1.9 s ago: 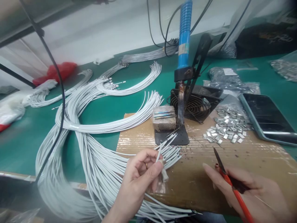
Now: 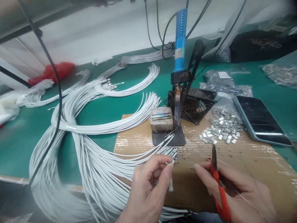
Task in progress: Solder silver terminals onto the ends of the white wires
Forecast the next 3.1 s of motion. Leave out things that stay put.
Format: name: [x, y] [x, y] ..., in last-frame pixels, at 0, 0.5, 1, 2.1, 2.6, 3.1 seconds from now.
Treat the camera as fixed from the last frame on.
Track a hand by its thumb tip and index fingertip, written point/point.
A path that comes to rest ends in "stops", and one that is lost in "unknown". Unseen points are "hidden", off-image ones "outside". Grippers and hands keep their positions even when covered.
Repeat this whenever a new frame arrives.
red-handled scissors: [217, 181] [203, 186] [230, 178] [206, 198] [206, 198] [246, 184]
white wire: [168, 167] [167, 184] [168, 183] [170, 183] [170, 184] [162, 171]
thin solder wire: [244, 198] [234, 204] [263, 202] [248, 222] outside [292, 212]
left hand: [171, 161]/[175, 164] [182, 175]/[180, 191] [187, 173]/[184, 182] [185, 177]/[184, 179] [187, 177]/[184, 181] [172, 159]/[171, 146]
right hand: [192, 166]/[199, 175] [182, 170]/[195, 188] [198, 160]/[212, 185] [197, 192]/[216, 210] [197, 187]/[222, 208] [222, 172]/[247, 195]

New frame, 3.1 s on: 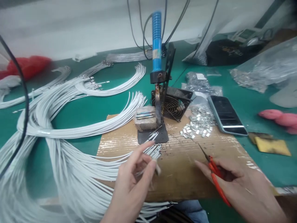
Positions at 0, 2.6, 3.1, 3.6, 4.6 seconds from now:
red-handled scissors: [214, 172] hidden outside stops
bundle of white wires: [109, 166] [124, 156] [122, 152] [124, 152] [121, 150]
thin solder wire: [246, 190] hidden hidden [210, 185] hidden
left hand: [153, 157]/[154, 144] [155, 158]/[152, 152] [160, 161]/[157, 146] [190, 183]/[176, 203] [134, 157]/[136, 157]

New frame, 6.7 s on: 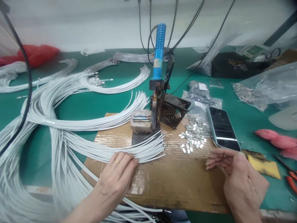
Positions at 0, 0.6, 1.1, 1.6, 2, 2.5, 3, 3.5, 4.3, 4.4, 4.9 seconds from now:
white wire: hidden [151, 176] [152, 180] [153, 184] [154, 189] [155, 183] [159, 182] [162, 185] [145, 178] [145, 178] [144, 180]
thin solder wire: [241, 170] [192, 189] [189, 191] [189, 193] [187, 194] [194, 192] [195, 192] [196, 187] [193, 184] [194, 185] [189, 194]
left hand: [129, 166]/[139, 163] [159, 170]/[154, 183] [167, 178]/[153, 187] [161, 180]/[158, 197] [164, 187]/[156, 202] [161, 182]/[159, 192] [157, 182]/[160, 191] [157, 183]/[164, 193] [160, 167]/[153, 177] [161, 167]/[154, 176] [162, 169]/[154, 176]
right hand: [235, 153]/[211, 151] [172, 175]/[169, 179] [161, 177]/[158, 174] [162, 181]/[157, 178] [168, 186]/[165, 198] [167, 179]/[168, 196] [168, 183]/[168, 193] [169, 186]/[174, 200] [167, 173]/[167, 180] [170, 174]/[168, 179] [165, 181]/[160, 175]

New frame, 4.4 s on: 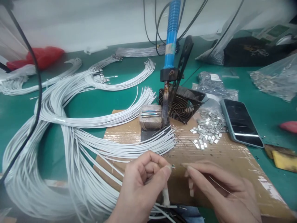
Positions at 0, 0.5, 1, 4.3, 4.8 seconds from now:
thin solder wire: [215, 182] [211, 193] [213, 190] hidden hidden
left hand: [177, 163]/[168, 172] [178, 165]/[169, 172] [181, 168]/[171, 175] unknown
right hand: [185, 170]/[184, 175] [180, 177]/[176, 171] [186, 168]/[183, 181] [237, 146]/[237, 143] [237, 149]/[238, 147]

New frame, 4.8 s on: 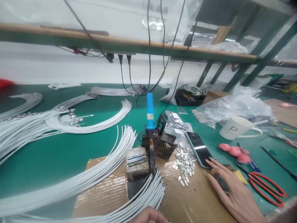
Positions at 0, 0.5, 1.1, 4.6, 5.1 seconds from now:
white wire: hidden hidden outside [146, 208] [146, 201]
thin solder wire: hidden [228, 211] [221, 214] hidden hidden
right hand: [211, 178]/[210, 175] [204, 187]/[201, 189] [191, 191]/[189, 191] unknown

